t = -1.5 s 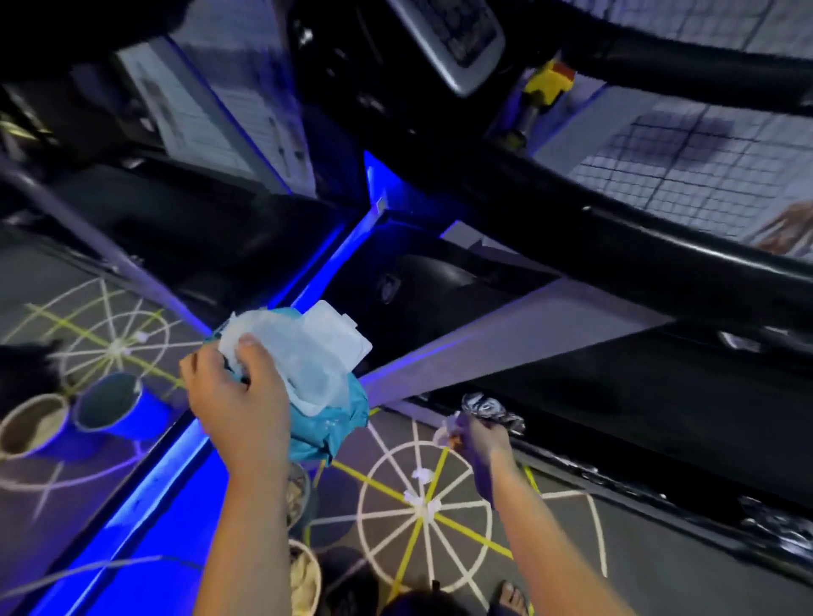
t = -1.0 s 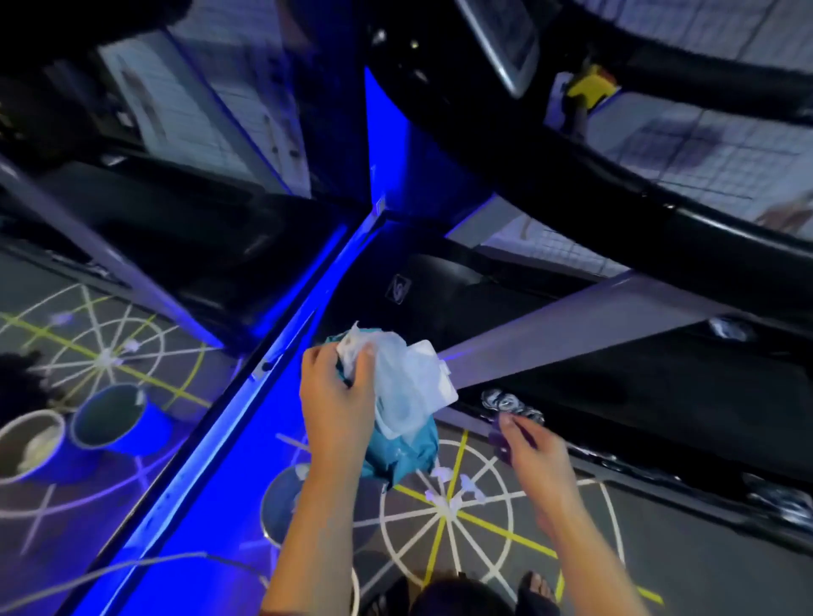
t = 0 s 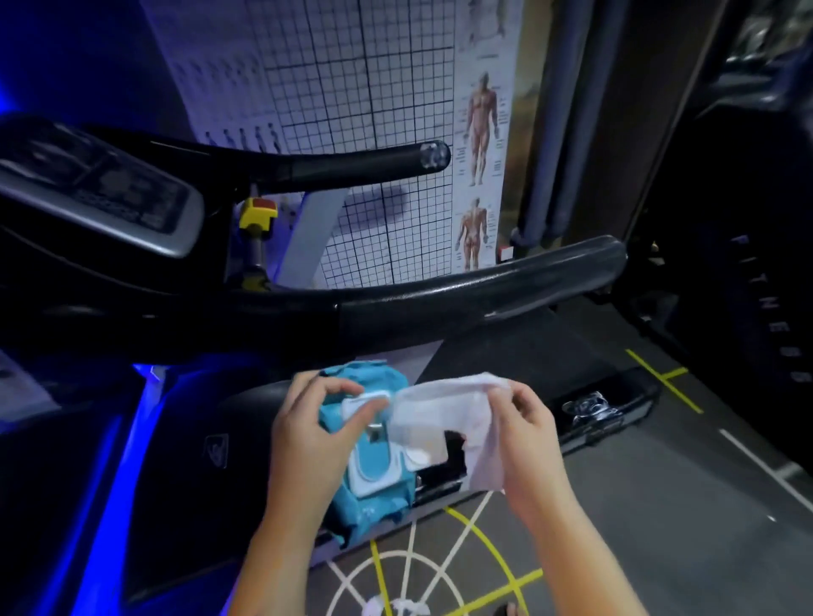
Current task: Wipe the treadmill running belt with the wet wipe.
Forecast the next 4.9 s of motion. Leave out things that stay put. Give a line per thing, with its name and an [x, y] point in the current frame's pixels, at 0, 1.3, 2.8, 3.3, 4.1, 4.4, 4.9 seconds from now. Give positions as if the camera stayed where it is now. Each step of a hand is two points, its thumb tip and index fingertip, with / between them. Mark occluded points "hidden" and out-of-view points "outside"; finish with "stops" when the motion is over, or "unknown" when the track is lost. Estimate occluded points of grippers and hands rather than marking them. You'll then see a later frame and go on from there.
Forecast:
teal wet wipe pack: [368, 447] [397, 270] [394, 287] [405, 283] [399, 270] [399, 269] [452, 250]
white wet wipe: [455, 419] [459, 328] [461, 314] [502, 317] [484, 307] [586, 279] [548, 295]
left hand: [378, 404]/[359, 402] [366, 235]/[367, 237] [363, 252]/[360, 254] [373, 250]/[371, 254] [368, 233]/[363, 236] [368, 233]/[360, 238] [427, 210]/[421, 216]
right hand: [489, 394]/[477, 394] [469, 301]/[453, 323] [468, 327]/[453, 317] [518, 327]/[504, 316] [505, 329]/[486, 311] [594, 311]/[588, 277] [557, 325]/[549, 317]

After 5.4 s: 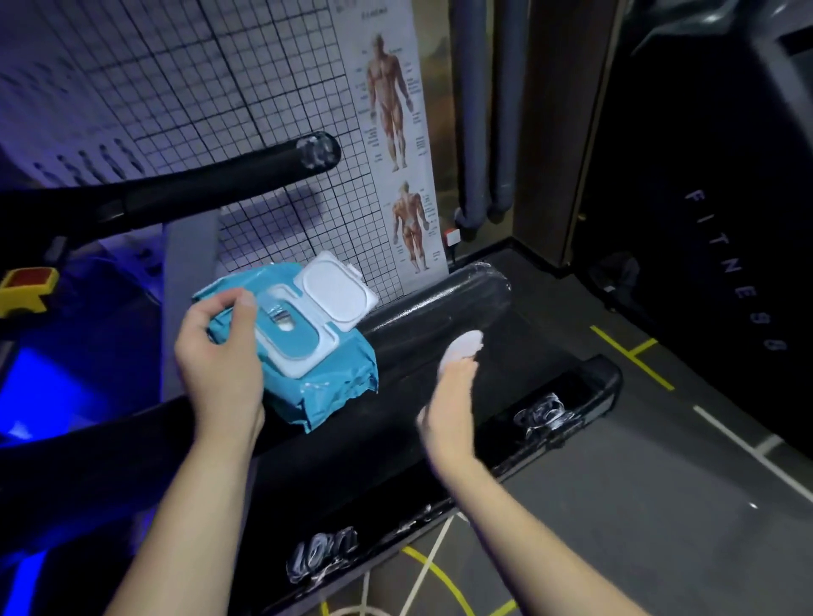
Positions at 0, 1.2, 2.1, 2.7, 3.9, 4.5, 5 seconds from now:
teal wet wipe pack: [292, 340] [51, 391] outside [40, 383] [153, 327] [197, 306] [299, 283]
white wet wipe: [461, 348] [285, 465] [247, 449] [293, 417] [391, 379] [425, 354] [481, 327]
left hand: [241, 291]/[241, 294] outside outside outside [105, 267]/[103, 263] [153, 248]/[151, 245] [262, 231]/[260, 227]
right hand: [444, 370]/[447, 351] [280, 482]/[268, 474] [239, 451]/[255, 468] [267, 386]/[321, 415] [365, 354]/[400, 362] [404, 319]/[445, 345] [467, 295]/[495, 315]

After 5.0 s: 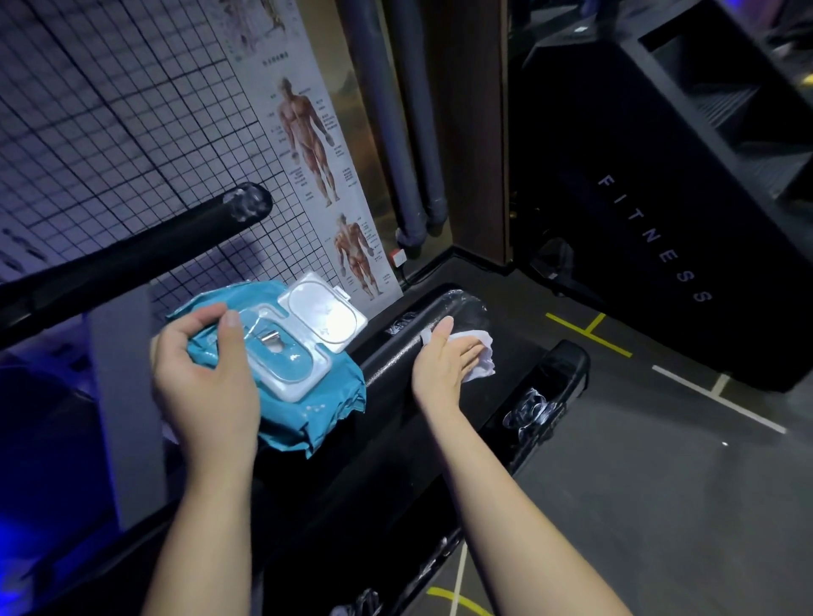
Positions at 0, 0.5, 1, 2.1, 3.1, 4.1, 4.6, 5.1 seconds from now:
teal wet wipe pack: [277, 362] [271, 376] [253, 402] [204, 480] outside [211, 570] [180, 571] outside
white wet wipe: [467, 353] [481, 289] [493, 369] [471, 420] [332, 487] [478, 367] [484, 361] [411, 395]
left hand: [222, 316]/[219, 311] [209, 336]/[205, 329] [175, 370]/[165, 362] [105, 468]/[92, 461] outside [103, 583]/[99, 571] [63, 597]/[58, 580] outside
right hand: [447, 325]/[476, 337] [492, 284]/[472, 285] [524, 341]/[503, 354] [475, 420]/[470, 406] [354, 513]/[325, 492] [479, 377]/[473, 359] [483, 356]/[484, 350] [408, 401]/[400, 388]

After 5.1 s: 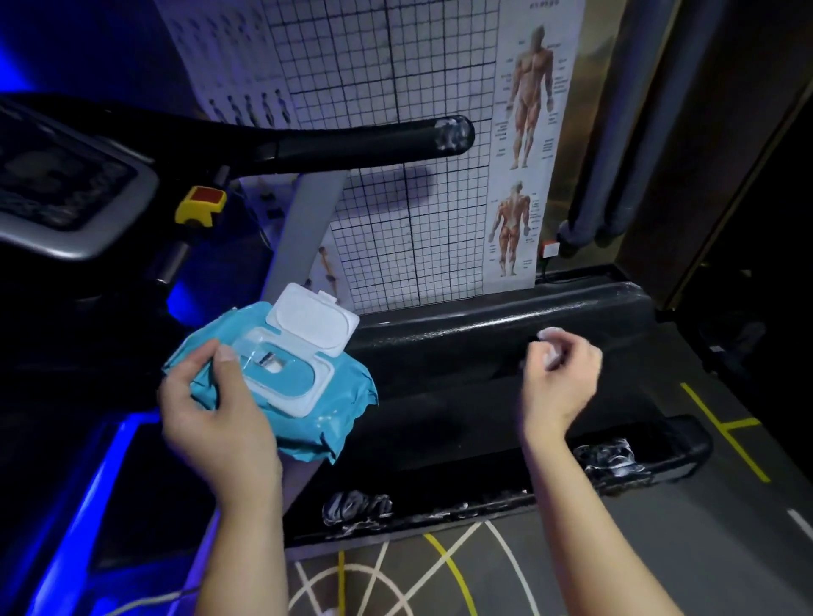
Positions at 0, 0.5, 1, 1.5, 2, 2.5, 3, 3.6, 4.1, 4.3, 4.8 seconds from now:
teal wet wipe pack: [280, 377] [193, 411] [172, 378] [103, 391] [174, 419] [425, 352] [510, 327] [568, 253] [608, 252] [655, 272] [624, 229]
white wet wipe: [549, 347] [506, 377] [429, 419] [403, 404] [455, 378] [555, 352] [647, 364] [657, 331] [675, 315] [663, 342] [720, 299]
left hand: [217, 355]/[210, 347] [115, 399]/[111, 394] [97, 349]/[105, 342] [36, 353]/[54, 342] [129, 370]/[144, 358] [390, 299]/[380, 289] [479, 273]/[458, 265] [541, 200]/[524, 196] [586, 200]/[563, 195] [637, 216]/[610, 207] [596, 188]/[574, 183]
right hand: [543, 350]/[543, 335] [503, 384]/[505, 371] [438, 427]/[434, 414] [415, 407]/[412, 400] [471, 369]/[465, 378] [571, 361]/[566, 356] [662, 370]/[655, 360] [665, 346]/[662, 326] [687, 322]/[674, 307] [679, 336]/[655, 334] [727, 298]/[723, 305]

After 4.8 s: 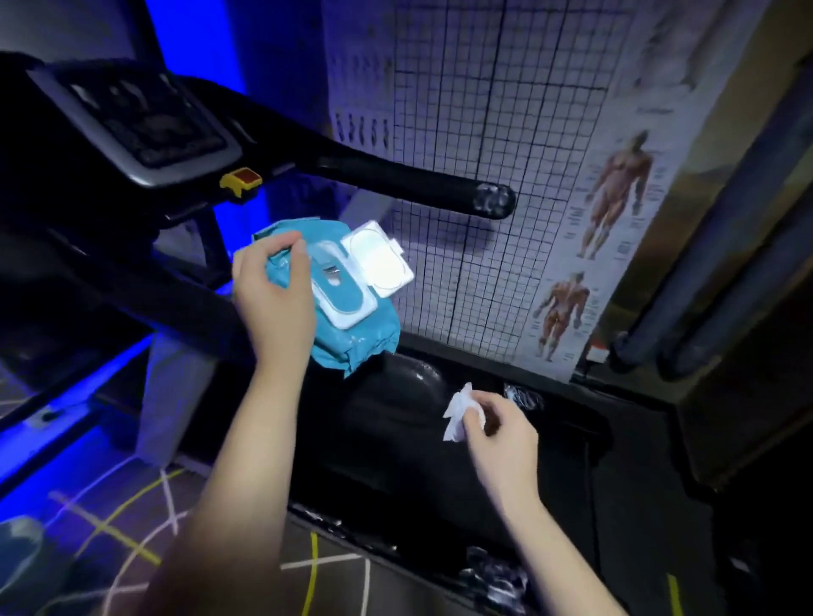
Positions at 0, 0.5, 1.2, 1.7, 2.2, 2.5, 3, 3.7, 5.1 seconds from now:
teal wet wipe pack: [337, 295] [292, 321] [387, 468] [329, 434] [305, 401] [302, 392] [311, 401] [311, 404] [340, 452]
white wet wipe: [461, 413] [453, 431] [478, 404] [465, 394] [443, 369] [423, 352] [443, 378] [415, 365] [434, 376]
left hand: [290, 248]/[289, 240] [240, 287]/[232, 279] [335, 463]/[321, 476] [301, 441]/[278, 444] [271, 394]/[252, 394] [268, 383]/[250, 383] [273, 390]/[251, 391] [270, 392]/[253, 391] [295, 455]/[269, 461]
right hand: [473, 417]/[455, 418] [463, 428]/[456, 426] [486, 388]/[486, 389] [465, 405]/[458, 391] [436, 366]/[436, 353] [423, 332]/[419, 347] [443, 383]/[445, 380] [432, 375]/[419, 337] [448, 390]/[425, 373]

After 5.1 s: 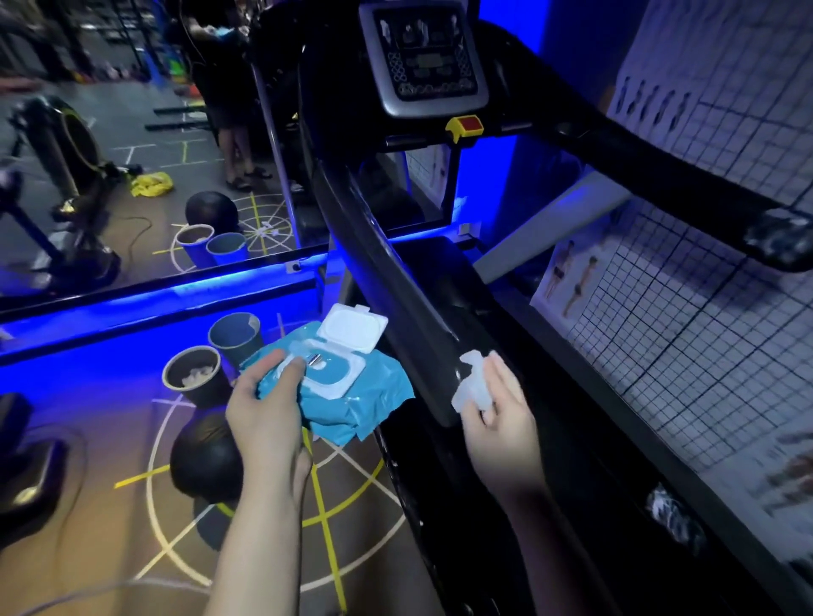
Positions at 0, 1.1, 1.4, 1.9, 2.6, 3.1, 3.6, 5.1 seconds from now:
teal wet wipe pack: [337, 381] [323, 276] [310, 260] [313, 259] [309, 280] [310, 277] [307, 269] [292, 230]
white wet wipe: [473, 382] [420, 305] [409, 284] [420, 300] [401, 283] [390, 258] [391, 261] [367, 219]
left hand: [296, 355]/[282, 347] [296, 260]/[286, 254] [283, 242]/[272, 233] [285, 242]/[274, 234] [279, 256]/[266, 253] [275, 261]/[259, 257] [271, 253]/[255, 248] [260, 213]/[246, 211]
right hand: [475, 405]/[467, 374] [430, 297]/[429, 320] [414, 289]/[411, 294] [424, 302]/[408, 305] [397, 284]/[407, 289] [395, 258]/[396, 264] [401, 263]/[395, 266] [368, 220]/[373, 223]

